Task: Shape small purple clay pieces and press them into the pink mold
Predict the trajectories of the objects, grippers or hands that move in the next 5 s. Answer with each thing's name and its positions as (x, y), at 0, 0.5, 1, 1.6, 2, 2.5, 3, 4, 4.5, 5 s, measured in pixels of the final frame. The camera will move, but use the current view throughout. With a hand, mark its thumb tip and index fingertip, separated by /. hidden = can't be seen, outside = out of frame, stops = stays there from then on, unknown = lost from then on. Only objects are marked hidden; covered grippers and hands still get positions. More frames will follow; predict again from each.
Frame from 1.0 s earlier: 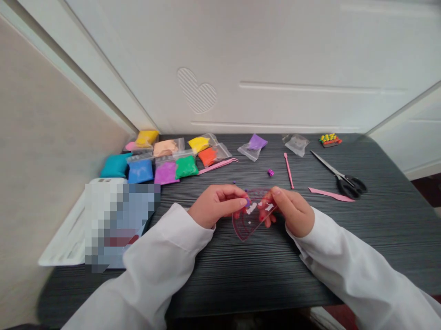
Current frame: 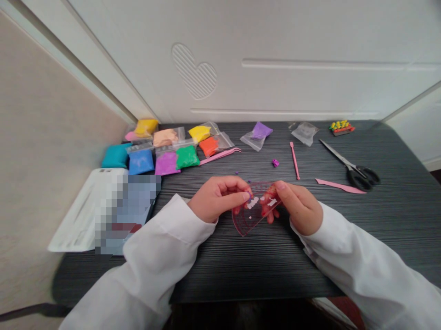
pink transparent protractor (mold): (253, 206) (254, 209) (253, 209) (253, 211) (252, 211) (256, 202) (254, 192) (262, 186) stops
small purple clay piece: (249, 195) (249, 200) (249, 200) (248, 200) (248, 199) (249, 192) (251, 182) (260, 182) stops
left hand: (251, 196)/(251, 198) (251, 197)/(252, 202) (253, 200)/(253, 204) (249, 199)/(251, 204) (252, 203)/(250, 205) (253, 202)/(251, 199) (249, 190)/(248, 188) (260, 202)/(261, 188) stops
right hand: (277, 185)/(262, 202) (278, 186)/(263, 203) (278, 186)/(263, 204) (278, 187)/(263, 205) (277, 187)/(264, 206) (283, 180)/(266, 199) (277, 187)/(276, 175) (271, 194)/(264, 175) (272, 194)/(262, 178) (271, 190)/(265, 181)

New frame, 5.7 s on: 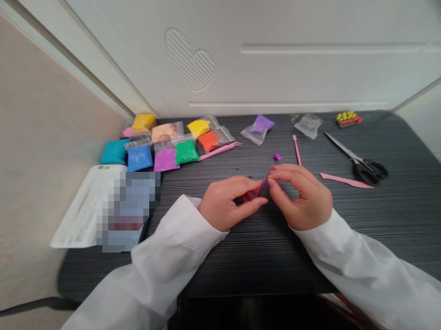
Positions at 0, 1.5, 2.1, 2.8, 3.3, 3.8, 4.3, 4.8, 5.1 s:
pink transparent protractor (mold): (264, 185) (266, 187) (267, 186) (265, 187) (266, 185) (265, 182) (265, 182) (237, 156) (221, 148)
left hand: (265, 203)/(265, 190) (267, 205)/(266, 190) (267, 204)/(266, 190) (267, 204)/(267, 190) (266, 204)/(267, 189) (264, 201)/(266, 186) (263, 200)/(265, 186) (230, 161)/(233, 155) (215, 150)/(217, 150)
right hand: (273, 184)/(268, 178) (274, 185)/(270, 182) (275, 186)/(272, 183) (274, 187)/(270, 182) (274, 187)/(271, 184) (273, 187)/(271, 179) (274, 186)/(270, 182) (265, 196)/(261, 194) (252, 195)/(251, 194)

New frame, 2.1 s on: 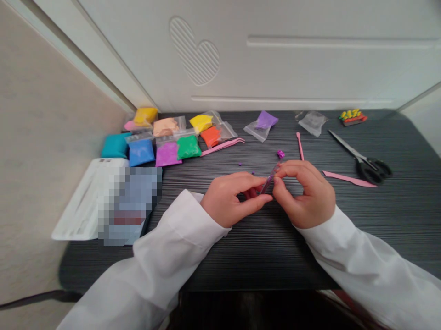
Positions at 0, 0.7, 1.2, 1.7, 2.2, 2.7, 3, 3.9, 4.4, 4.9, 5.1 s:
pink transparent protractor (mold): (270, 182) (269, 183) (270, 181) (268, 178) (268, 178) (241, 151) (225, 143) stops
small purple clay piece: (271, 181) (271, 180) (272, 180) (270, 177) (271, 177) hidden hidden (254, 198) stops
left hand: (271, 200)/(270, 186) (271, 200)/(271, 186) (270, 199)/(270, 185) (268, 197)/(270, 182) (266, 196)/(269, 182) (234, 156)/(236, 150) (218, 144)/(220, 145) stops
right hand: (279, 182)/(275, 179) (278, 183)/(274, 178) (277, 183)/(275, 180) (277, 183)/(275, 175) (277, 182)/(274, 178) (268, 192)/(264, 190) (255, 191)/(254, 190) (267, 213)/(255, 200) (264, 210)/(255, 198) (258, 201)/(255, 197) (259, 209)/(251, 197)

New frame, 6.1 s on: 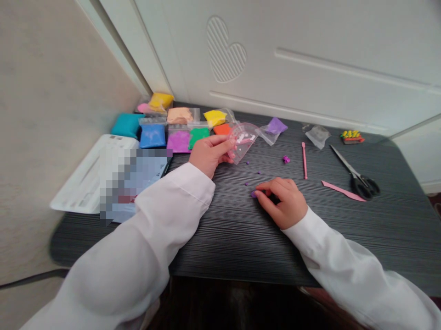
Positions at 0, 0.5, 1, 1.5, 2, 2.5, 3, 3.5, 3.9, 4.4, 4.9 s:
pink transparent protractor (mold): (242, 141) (262, 175) (292, 169) (301, 188) (292, 192) (290, 191) (291, 188) (276, 193) (274, 193) stops
small purple clay piece: (247, 163) (256, 171) (266, 180) (276, 190) hidden hidden hidden hidden hidden hidden hidden
left hand: (236, 142)/(237, 143) (255, 165)/(259, 164) (251, 163)/(251, 160) (278, 193)/(276, 190) (274, 194)/(274, 189) (278, 191)/(276, 192) (275, 191)/(276, 187) (249, 178)/(260, 180) (239, 161)/(245, 161) stops
right hand: (261, 194)/(258, 190) (280, 180)/(278, 173) (307, 181)/(310, 175) (312, 201)/(313, 196) (298, 210)/(301, 198) (299, 210)/(293, 193) (299, 208)/(295, 190) (289, 212)/(278, 193) (286, 212)/(275, 195) (283, 212)/(274, 195) (279, 209)/(271, 195)

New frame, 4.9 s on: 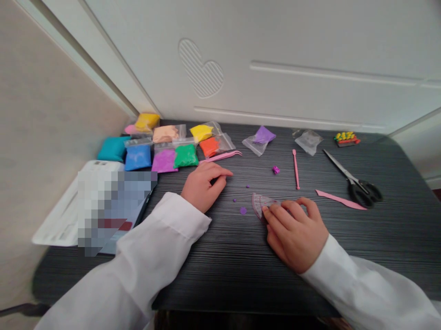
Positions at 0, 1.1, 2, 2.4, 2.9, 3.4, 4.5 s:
small purple clay piece: hidden hidden (265, 208) (265, 208) (265, 208) (265, 207) (258, 198)
left hand: (225, 177)/(233, 176) (224, 178)/(233, 177) (224, 177)/(232, 176) (225, 176)/(232, 175) (224, 176)/(231, 174) (224, 175)/(231, 174) (246, 199)/(246, 198)
right hand: (270, 226)/(262, 210) (269, 228)/(263, 217) (270, 225)/(263, 213) (275, 220)/(266, 209) (271, 222)/(265, 216) (270, 224)/(268, 206) (276, 194)/(265, 195)

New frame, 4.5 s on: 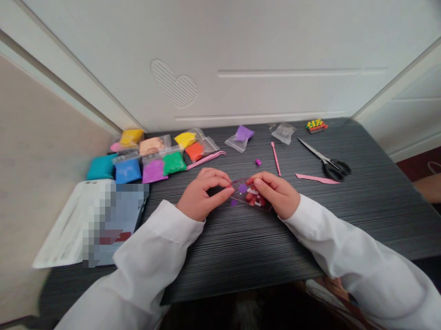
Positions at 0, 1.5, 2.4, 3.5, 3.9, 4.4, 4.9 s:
small purple clay piece: (243, 188) (234, 183) stops
left hand: (232, 191)/(232, 191) (234, 189)/(232, 173) (229, 186)/(236, 180) stops
right hand: (256, 181)/(248, 185) (253, 188)/(247, 188) stops

